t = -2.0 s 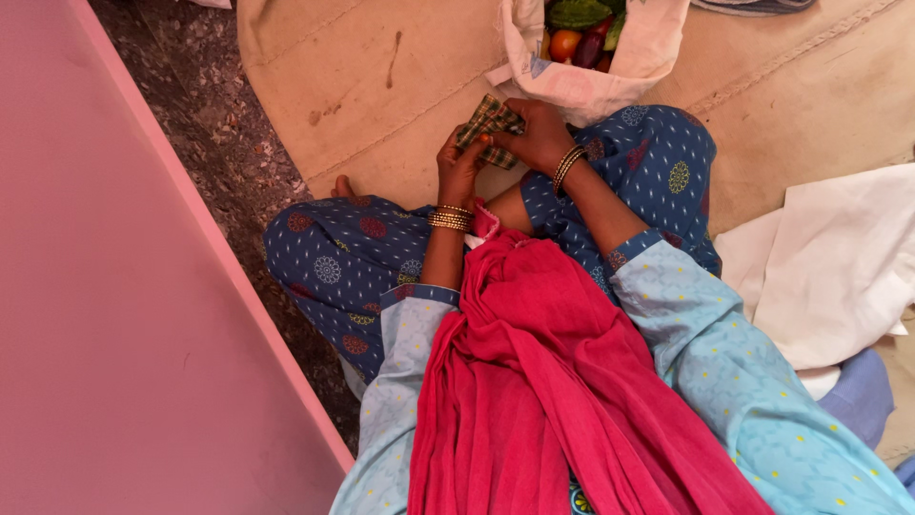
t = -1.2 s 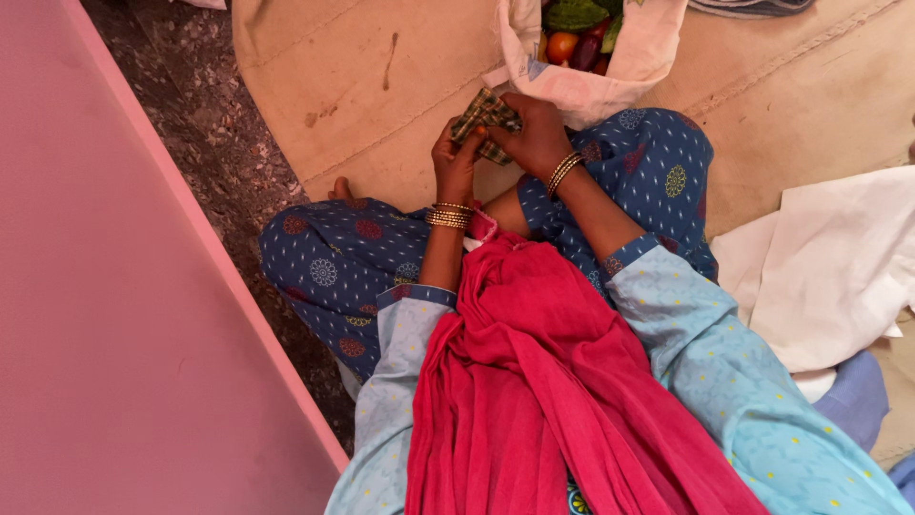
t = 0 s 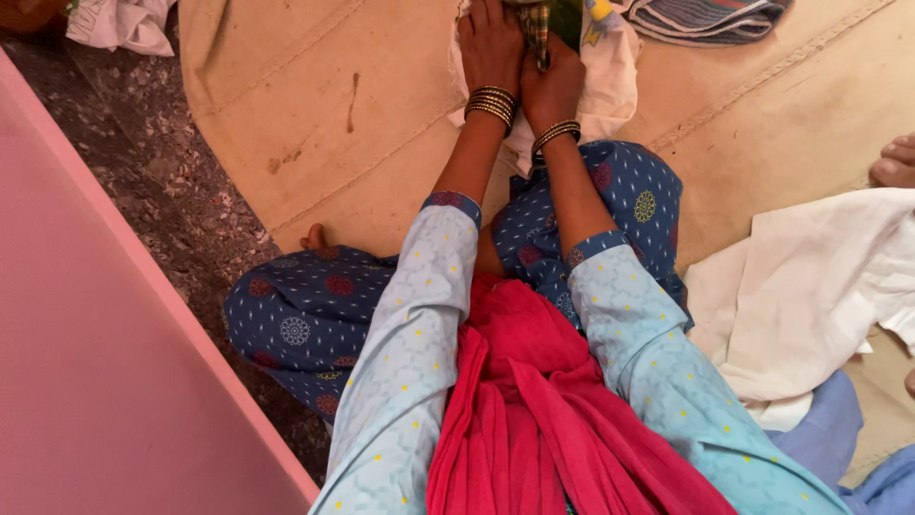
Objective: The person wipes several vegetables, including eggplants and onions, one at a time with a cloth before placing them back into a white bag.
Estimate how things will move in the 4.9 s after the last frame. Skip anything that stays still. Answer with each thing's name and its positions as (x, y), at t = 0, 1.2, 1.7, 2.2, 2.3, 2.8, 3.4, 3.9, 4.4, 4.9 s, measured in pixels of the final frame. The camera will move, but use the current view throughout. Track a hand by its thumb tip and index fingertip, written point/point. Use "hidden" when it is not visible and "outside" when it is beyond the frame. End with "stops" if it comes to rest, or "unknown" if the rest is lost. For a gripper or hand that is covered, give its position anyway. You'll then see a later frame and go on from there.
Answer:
green checked cloth: (535, 26) (452, 190) (432, 216) (449, 211) (451, 210) (453, 205) (420, 242) (410, 282) (422, 260) (410, 256)
small purple eggplant with long stem: hidden (394, 248) (419, 261) (421, 258) (417, 251) (420, 253) (411, 240) (398, 229) (414, 243) (425, 257)
left hand: (505, 29)/(499, 15) (364, 242)/(391, 216) (386, 247)/(404, 221) (391, 242)/(414, 223) (389, 240)/(413, 224) (392, 238)/(418, 227) (385, 221)/(403, 215) (367, 221)/(394, 208) (380, 222)/(404, 224) (397, 229)/(414, 217)
right hand: (532, 47)/(534, 34) (443, 199)/(444, 189) (428, 229)/(425, 212) (435, 212)/(432, 200) (437, 212)/(433, 205) (438, 211)/(437, 204) (444, 253)/(414, 225) (441, 291)/(399, 270) (447, 271)/(413, 237) (448, 264)/(403, 243)

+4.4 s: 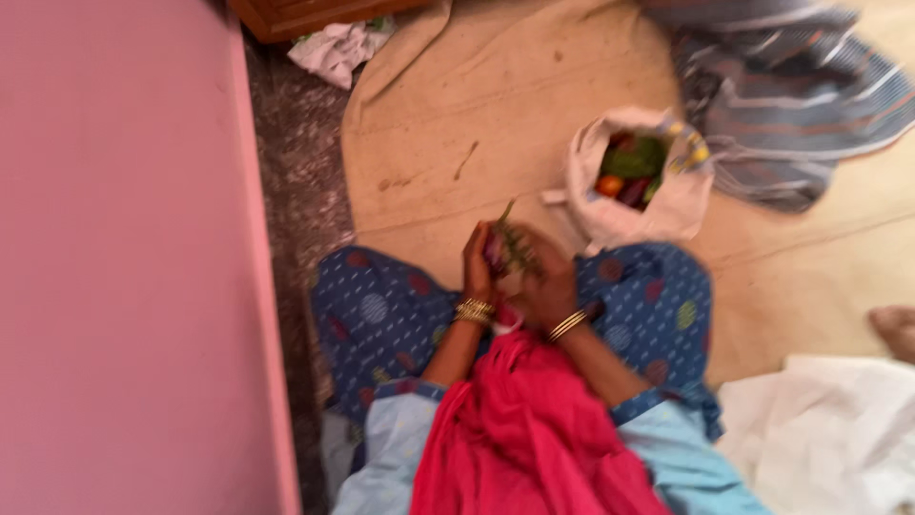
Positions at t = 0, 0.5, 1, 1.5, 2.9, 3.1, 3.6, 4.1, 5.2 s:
green checked cloth: (518, 249) (508, 243) (502, 247) (520, 246) (497, 257) (479, 283) (495, 266) (491, 255) (488, 272)
small purple eggplant with long stem: (497, 250) (503, 265) (494, 256) (488, 251) (488, 261) (478, 252) (496, 255) (496, 258) (485, 253)
left hand: (478, 223)/(496, 232) (489, 233)/(506, 229) (481, 234)/(498, 232) (467, 226)/(494, 229) (474, 233)/(498, 237) (453, 233)/(482, 234) (478, 239)/(502, 240) (476, 247)/(493, 236) (466, 238)/(488, 240)
right hand: (533, 267)/(520, 225) (535, 263)/(511, 227) (526, 268)/(501, 226) (527, 257)/(522, 226) (521, 274)/(494, 241) (503, 295)/(476, 269) (518, 283)/(492, 253) (516, 275)/(488, 249) (505, 291)/(485, 263)

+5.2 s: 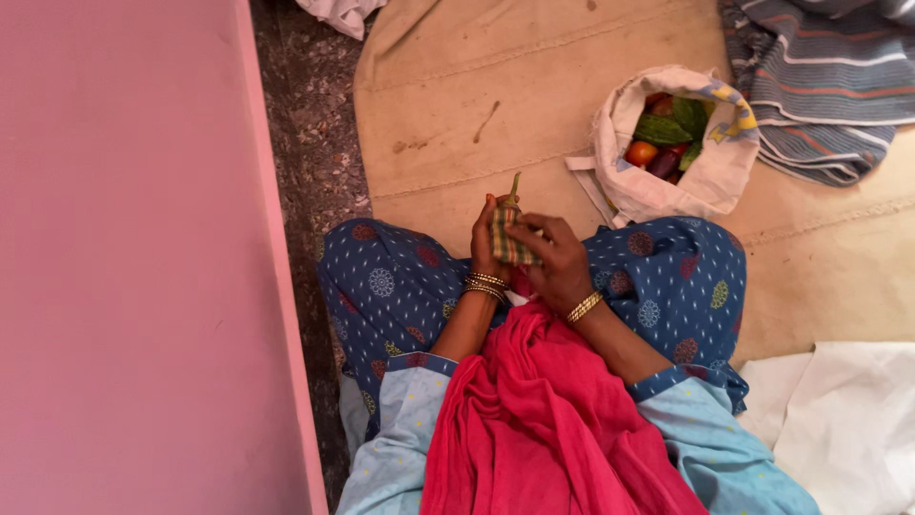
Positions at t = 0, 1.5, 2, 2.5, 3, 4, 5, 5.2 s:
green checked cloth: (512, 236) (511, 240) (502, 246) (506, 228) (528, 211) (533, 212) (503, 254) (521, 230)
small purple eggplant with long stem: (508, 215) (506, 208) (499, 211) (503, 207) (523, 240) (506, 222) (496, 212) (513, 212)
left hand: (488, 198)/(511, 201) (480, 193)/(511, 194) (482, 191)/(501, 192) (488, 194)/(503, 192) (509, 209)/(524, 196) (493, 193)/(507, 202) (472, 189)/(500, 187) (496, 193)/(522, 194)
right hand: (529, 257)/(510, 227) (525, 252)/(509, 226) (513, 259)/(496, 234) (524, 244)/(504, 215) (548, 224)/(526, 195) (549, 233)/(528, 194) (507, 267)/(498, 239) (534, 235)/(521, 208)

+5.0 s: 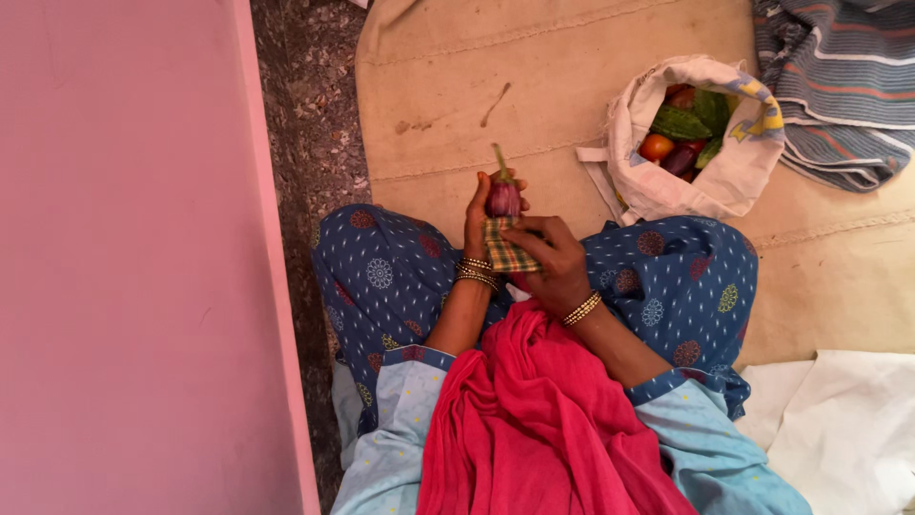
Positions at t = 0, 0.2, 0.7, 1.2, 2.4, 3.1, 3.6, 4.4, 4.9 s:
green checked cloth: (510, 246) (530, 222) (520, 238) (518, 226) (578, 176) (576, 179) (570, 197) (518, 240) (512, 240)
small purple eggplant with long stem: (503, 200) (521, 202) (500, 199) (512, 205) (534, 232) (534, 235) (531, 225) (501, 205) (499, 200)
left hand: (480, 176)/(509, 174) (505, 182)/(531, 183) (471, 176)/(505, 176) (497, 191)/(511, 188) (528, 195)/(545, 205) (528, 193)/(549, 218) (525, 197)/(540, 205) (489, 181)/(505, 184) (482, 178)/(499, 182)
right hand: (513, 260)/(506, 231) (543, 228)/(531, 200) (524, 251)/(515, 221) (525, 242)/(520, 215) (559, 194)/(558, 185) (558, 196)/(557, 185) (571, 204)/(559, 188) (525, 251)/(509, 223) (515, 254)/(506, 224)

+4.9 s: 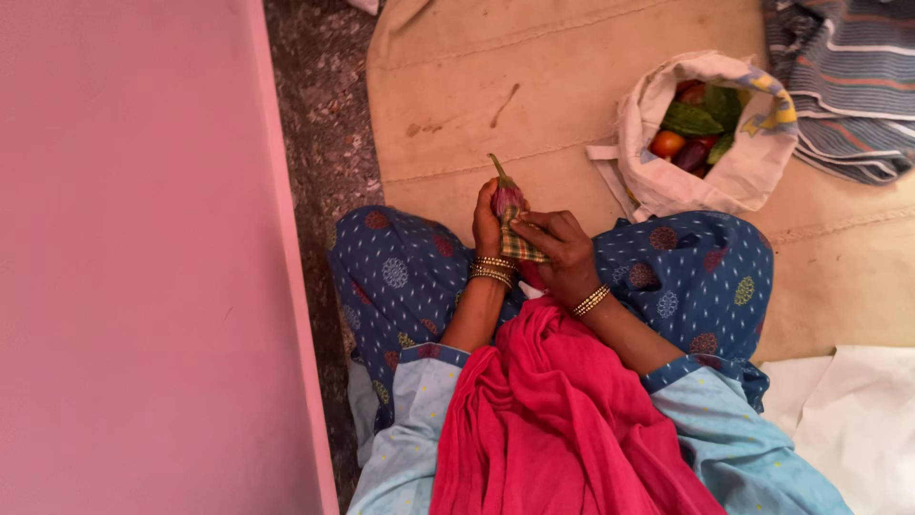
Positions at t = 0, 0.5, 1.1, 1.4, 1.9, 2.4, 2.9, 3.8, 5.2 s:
green checked cloth: (522, 239) (538, 215) (537, 232) (537, 206) (540, 209) (542, 230) (528, 233) (559, 201) (576, 211)
small purple eggplant with long stem: (508, 202) (527, 202) (522, 192) (526, 185) (532, 189) (513, 194) (514, 198) (537, 225) hidden
left hand: (490, 180)/(507, 184) (517, 188)/(531, 183) (500, 175)/(528, 170) (513, 173)/(529, 166) (520, 178)/(533, 167) (488, 168)/(521, 167) (498, 174)/(519, 173) (530, 193)/(548, 183) (558, 216)/(558, 214)
right hand: (525, 253)/(516, 223) (559, 234)/(536, 197) (548, 243)/(534, 209) (564, 230)/(537, 193) (561, 230)/(538, 195) (546, 247)/(538, 214) (539, 247)/(522, 214) (575, 215)/(559, 182) (574, 200)/(572, 178)

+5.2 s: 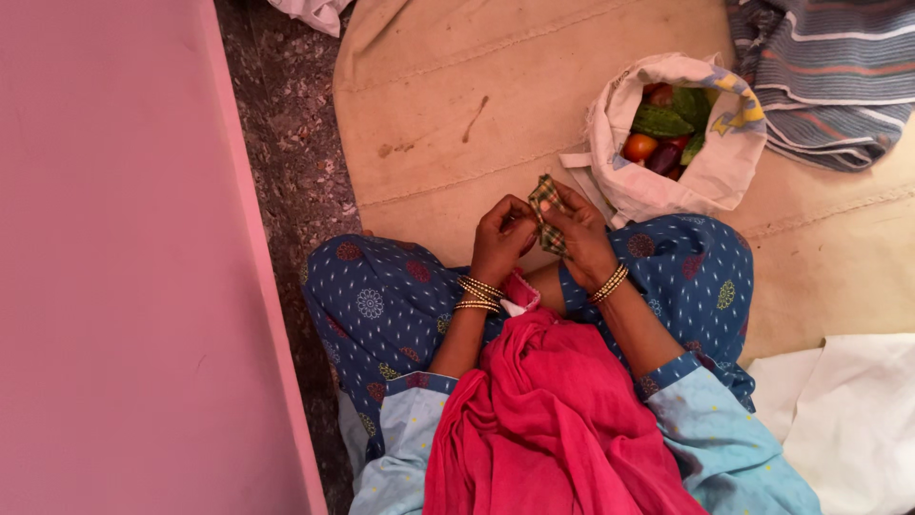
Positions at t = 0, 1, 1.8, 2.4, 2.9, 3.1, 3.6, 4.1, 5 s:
green checked cloth: (549, 215) (535, 207) (564, 189) (513, 218) (503, 222) (515, 211) (523, 198) (509, 218) (502, 232)
small purple eggplant with long stem: hidden (516, 235) (507, 230) (501, 224) (506, 200) (506, 214) (515, 217) (503, 213) (500, 201)
left hand: (533, 221)/(532, 219) (511, 208)/(529, 199) (496, 202)/(520, 204) (491, 201)/(506, 197) (492, 191)/(502, 175) (491, 194)/(506, 180) (496, 200)/(514, 192) (486, 198)/(504, 192) (476, 192)/(501, 192)
right hand: (546, 205)/(543, 183) (536, 208)/(538, 197) (571, 169)/(559, 180) (527, 214)/(512, 197) (527, 226)/(510, 210) (533, 209)/(520, 194) (541, 203)/(529, 185) (531, 218)/(512, 200) (523, 237)/(503, 223)

